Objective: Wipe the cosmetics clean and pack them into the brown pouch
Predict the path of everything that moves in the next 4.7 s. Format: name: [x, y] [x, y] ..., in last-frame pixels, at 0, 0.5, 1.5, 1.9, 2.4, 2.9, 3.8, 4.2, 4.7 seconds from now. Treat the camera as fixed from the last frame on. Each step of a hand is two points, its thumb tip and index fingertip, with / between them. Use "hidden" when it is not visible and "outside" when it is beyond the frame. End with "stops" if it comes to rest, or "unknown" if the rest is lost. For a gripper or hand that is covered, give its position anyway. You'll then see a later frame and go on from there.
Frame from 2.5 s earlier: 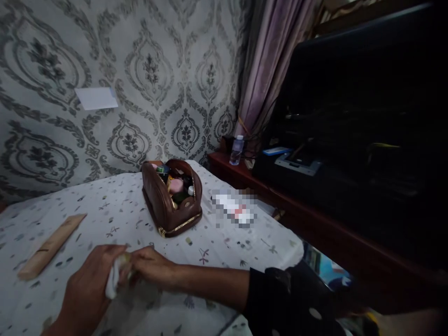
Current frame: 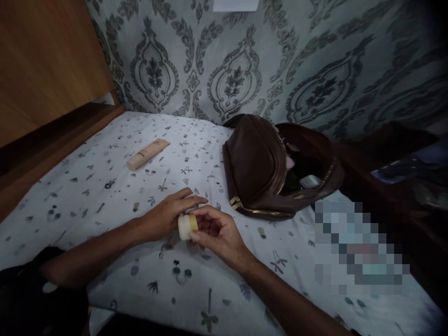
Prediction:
small cream jar with yellow lid: [188, 226] [206, 203] [205, 202] [203, 203] [200, 209] [197, 211] [196, 224] [251, 217] [293, 168]
white wipe: [192, 213] [191, 207] [191, 212] [189, 212] [184, 220] [181, 213] [184, 230] [210, 235] [246, 250]
left hand: [195, 216]/[209, 204] [192, 213]/[204, 184] [197, 208]/[201, 187] [199, 212]/[210, 186] [198, 201]/[202, 199] [193, 193]/[192, 190] [197, 197]/[203, 198] [229, 206]/[226, 215] [257, 234]/[254, 241]
right hand: [188, 234]/[189, 216] [212, 200]/[207, 202] [204, 212]/[206, 194] [202, 214]/[212, 184] [196, 220]/[199, 200] [195, 217]/[196, 204] [185, 238]/[193, 214] [245, 228]/[255, 201] [296, 177]/[302, 162]

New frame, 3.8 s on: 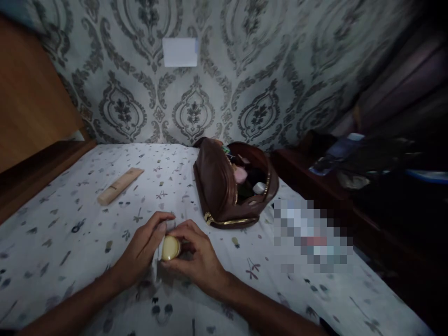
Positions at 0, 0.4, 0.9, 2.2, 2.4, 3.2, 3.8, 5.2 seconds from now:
small cream jar with yellow lid: [170, 248] [210, 231] [242, 180] [236, 188] [236, 188] [236, 188] [236, 188] hidden
white wipe: [158, 259] [178, 257] [215, 263] [139, 216] [118, 189] [113, 206] [106, 228] [127, 214]
beige cosmetic tube: [120, 186] [120, 186] [120, 186] [120, 186] [127, 179] [136, 211] [148, 239] [153, 230]
left hand: [166, 222]/[175, 221] [192, 225]/[195, 233] [223, 245]/[224, 252] [148, 193]/[148, 194] [122, 173]/[122, 175] unknown
right hand: [159, 266]/[165, 239] [204, 243]/[207, 217] [244, 188]/[245, 175] [224, 270]/[213, 252] [191, 281]/[182, 262] [132, 243]/[138, 212] [148, 257]/[158, 234] [159, 251]/[165, 229]

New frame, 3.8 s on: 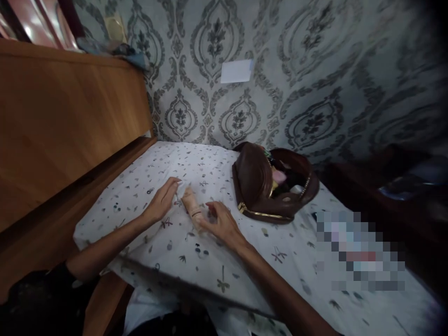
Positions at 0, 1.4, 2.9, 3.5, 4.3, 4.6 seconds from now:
white wipe: [178, 189] [181, 190] [179, 198] [162, 197] [184, 208] [162, 203]
beige cosmetic tube: [194, 210] [198, 205] [193, 212] [186, 210] [192, 216] [185, 213]
left hand: [179, 183]/[183, 187] [181, 188]/[184, 190] [176, 197]/[181, 194] [161, 196]/[164, 194] [178, 208]/[187, 203] [158, 203]/[166, 199]
right hand: [197, 218]/[203, 207] [205, 216]/[208, 205] [205, 225]/[203, 206] [200, 224]/[200, 219] stops

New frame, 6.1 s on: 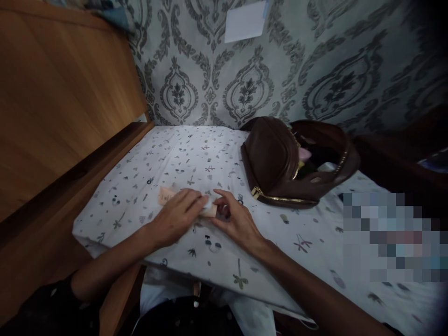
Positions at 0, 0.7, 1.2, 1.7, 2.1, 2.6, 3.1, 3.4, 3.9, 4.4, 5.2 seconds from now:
white wipe: [208, 203] [168, 196] [152, 209] [164, 214] [210, 220] [162, 216] [164, 213] [202, 222] [173, 215] [149, 214] [211, 218]
beige cosmetic tube: [183, 200] [190, 209] [187, 213] [189, 217] [175, 214] [187, 220] [188, 220] [171, 216] [189, 221] [186, 219] [171, 216]
left hand: [199, 207]/[207, 198] [169, 198]/[170, 194] [154, 208]/[158, 207] [164, 219]/[167, 208] [208, 227]/[209, 210] [165, 226]/[167, 208] [162, 221]/[167, 206] [200, 228]/[201, 208] [179, 226]/[170, 218] [158, 218]/[148, 220] [211, 223]/[205, 212]
right hand: [211, 216]/[211, 192] [209, 218]/[205, 205] [204, 223]/[205, 211] [205, 226]/[204, 214] [206, 226]/[205, 217] [204, 230]/[202, 217] [202, 232]/[203, 219] [205, 231]/[202, 217] [208, 228]/[202, 216] [205, 226]/[204, 212] [210, 223]/[209, 217]

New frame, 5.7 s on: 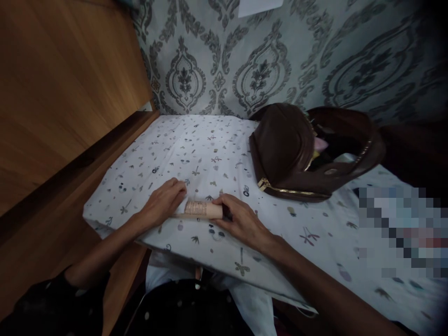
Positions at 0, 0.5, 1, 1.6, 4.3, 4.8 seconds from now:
white wipe: [181, 203] [165, 204] [176, 192] [201, 196] [221, 179] [235, 174]
beige cosmetic tube: [195, 209] [195, 205] [216, 197] [242, 197] [282, 190] outside
left hand: [184, 192]/[186, 195] [170, 208]/[174, 199] [188, 186]/[179, 203] [203, 189]/[203, 187] [251, 167]/[234, 164] [257, 164]/[239, 164]
right hand: [214, 217]/[212, 207] [212, 205]/[214, 205] [229, 197]/[221, 185] [252, 176]/[237, 183] [335, 222]/[332, 203] outside

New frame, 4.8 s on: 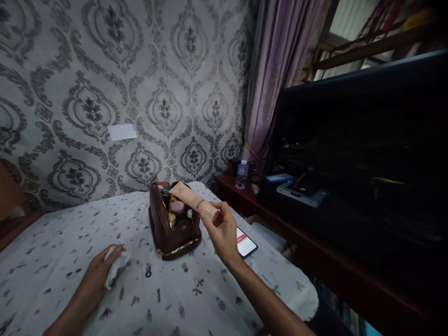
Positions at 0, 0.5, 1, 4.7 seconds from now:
beige cosmetic tube: [195, 202] [179, 200] [177, 201] [174, 205]
left hand: [130, 248]/[124, 250] [127, 250]/[126, 258] [127, 251]/[126, 261] unknown
right hand: [202, 211]/[208, 208] [176, 207]/[180, 202] [178, 211]/[178, 206] [163, 195]/[170, 182]

